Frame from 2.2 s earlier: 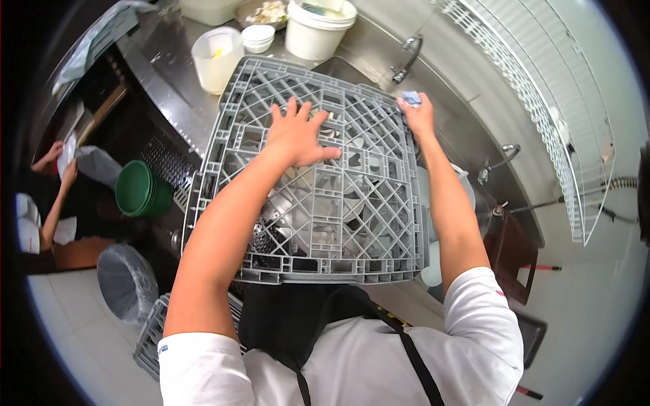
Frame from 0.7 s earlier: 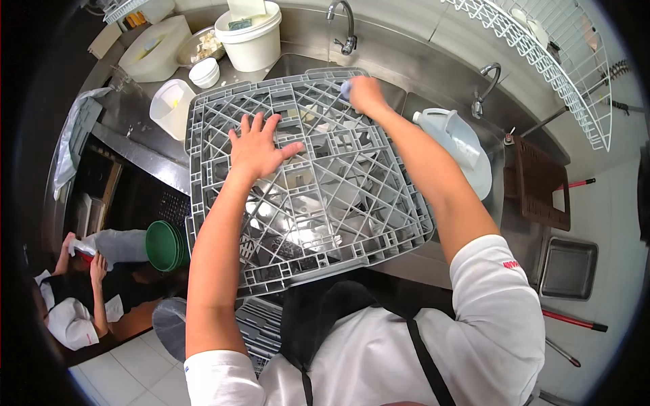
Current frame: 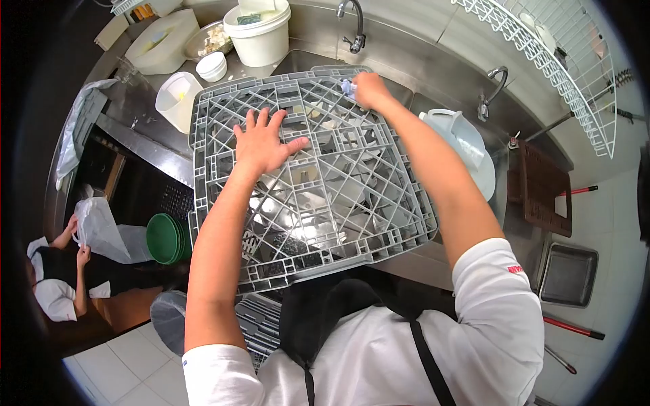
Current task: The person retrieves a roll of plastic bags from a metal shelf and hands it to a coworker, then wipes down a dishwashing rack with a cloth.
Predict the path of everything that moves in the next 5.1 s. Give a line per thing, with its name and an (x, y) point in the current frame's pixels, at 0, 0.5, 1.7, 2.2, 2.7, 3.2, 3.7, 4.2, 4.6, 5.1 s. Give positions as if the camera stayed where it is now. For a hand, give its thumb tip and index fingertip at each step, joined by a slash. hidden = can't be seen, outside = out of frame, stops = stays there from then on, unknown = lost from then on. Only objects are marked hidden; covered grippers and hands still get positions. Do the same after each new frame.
light blue cloth: (348, 89) (362, 95) (350, 89) (354, 109) (356, 126) (366, 121) (370, 114) (379, 107) (383, 105) (298, 119)
right hand: (358, 89)/(356, 88) (356, 90)/(359, 89) (357, 89)/(354, 83) (356, 112)/(356, 104) (363, 127)/(357, 116) (356, 120)/(358, 111) (359, 112)/(363, 105) (365, 95)/(370, 96) (376, 70)/(375, 75) (290, 84)/(298, 82)

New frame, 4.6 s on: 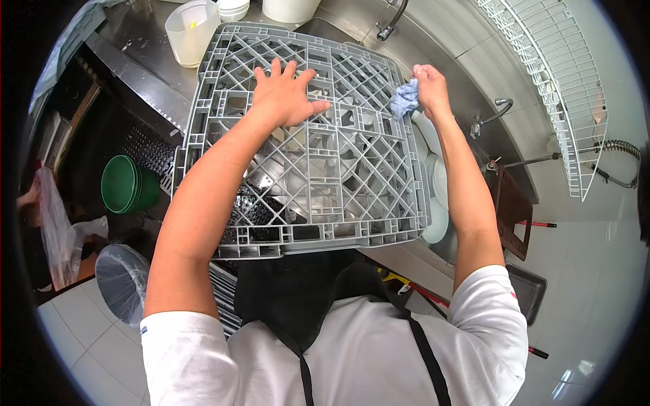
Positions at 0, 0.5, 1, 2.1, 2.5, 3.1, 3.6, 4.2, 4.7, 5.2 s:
light blue cloth: (405, 98) (336, 82) (318, 72) (401, 110) (392, 114) (391, 109) (391, 107) (392, 92) (388, 98) (387, 101)
right hand: (412, 65)/(407, 69) (348, 45)/(348, 47) (377, 96)/(379, 93) (400, 97)/(396, 96) (388, 106)/(385, 99) (390, 108)/(387, 89) (387, 104)/(381, 87) (372, 103)/(378, 99) (378, 99)/(387, 102) (380, 105)/(382, 106)

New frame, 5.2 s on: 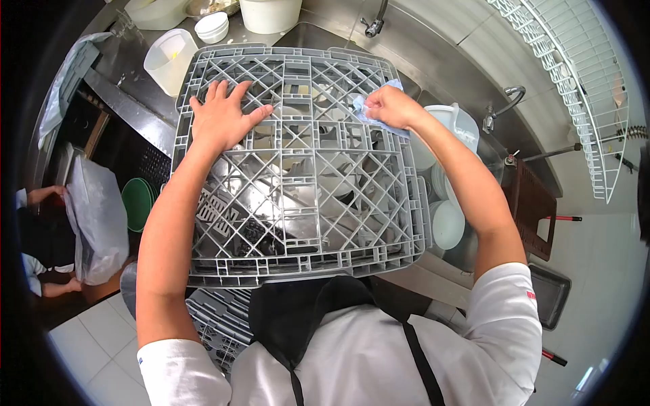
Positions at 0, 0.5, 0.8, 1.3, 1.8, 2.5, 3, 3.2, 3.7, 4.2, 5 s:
light blue cloth: (376, 108) (380, 91) (350, 97) (361, 94) (353, 92) (349, 92) (360, 96) (348, 111) (354, 105) (333, 96) (287, 128)
right hand: (368, 114)/(372, 114) (379, 88)/(381, 93) (339, 108)/(345, 103) (337, 109)/(341, 104) (340, 111)/(344, 106) (338, 112)/(343, 103) (341, 89)/(348, 89) (326, 90)/(335, 88) (328, 82)/(338, 82) (330, 93)/(324, 85) (325, 146)/(319, 112)

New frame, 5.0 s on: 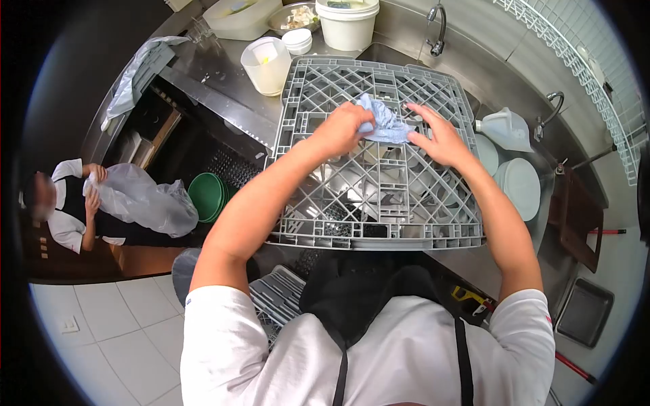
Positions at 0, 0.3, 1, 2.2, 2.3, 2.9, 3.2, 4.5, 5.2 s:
light blue cloth: (382, 121) (284, 101) (312, 128) (305, 131) (304, 133) (300, 133) (301, 127) (292, 131) (299, 147)
left hand: (367, 129)/(368, 119) (296, 73)/(297, 67) (304, 126)/(309, 109) (300, 138)/(302, 122) (302, 141)/(303, 126) (304, 139)/(297, 127) (299, 138)/(299, 126) (294, 140)/(279, 128) (302, 157)/(297, 142)
right hand: (412, 136)/(406, 109) (417, 148)/(419, 121) stops

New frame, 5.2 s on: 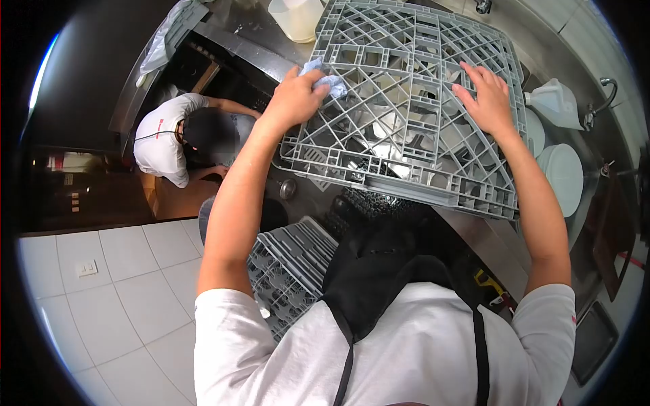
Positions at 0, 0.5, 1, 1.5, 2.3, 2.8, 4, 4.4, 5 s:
light blue cloth: (324, 79) (317, 94) (312, 92) (314, 84) (309, 85) (318, 86) (254, 75) (306, 93) (306, 82)
left hand: (326, 88)/(322, 74) (313, 95)/(310, 88) (317, 92)/(309, 82) (317, 87)/(305, 77) (313, 89)/(312, 86) (309, 82)/(305, 77) (267, 80)/(263, 70) (303, 91)/(297, 72) (298, 78)/(301, 71)

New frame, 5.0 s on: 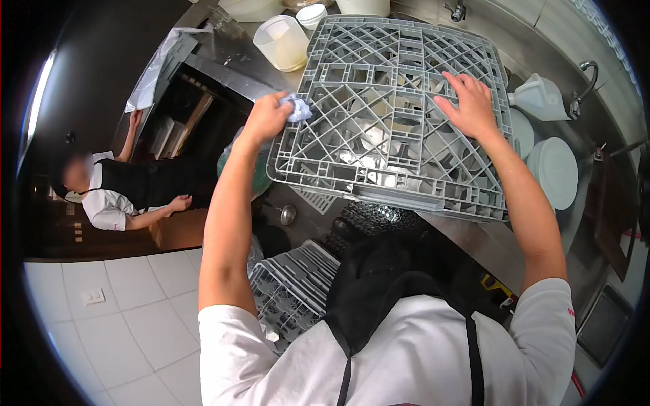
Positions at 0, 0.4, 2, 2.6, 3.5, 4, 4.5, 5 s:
light blue cloth: (296, 108) (297, 102) (286, 95) (359, 145) (270, 137) (310, 165) (310, 162) (316, 162)
left hand: (288, 104)/(291, 97) (296, 108)/(292, 98) (292, 102)/(287, 91) (363, 164)/(377, 136) (271, 151)/(268, 126) (306, 174)/(316, 152) (306, 171)/(319, 153) (304, 166)/(318, 151)
right hand: (438, 100)/(447, 74) (438, 100)/(446, 74) (438, 99)/(450, 77) (438, 95)/(447, 70) (436, 97)/(443, 72) (436, 97)/(443, 72) (535, 72)/(526, 65) (450, 77)/(454, 67)

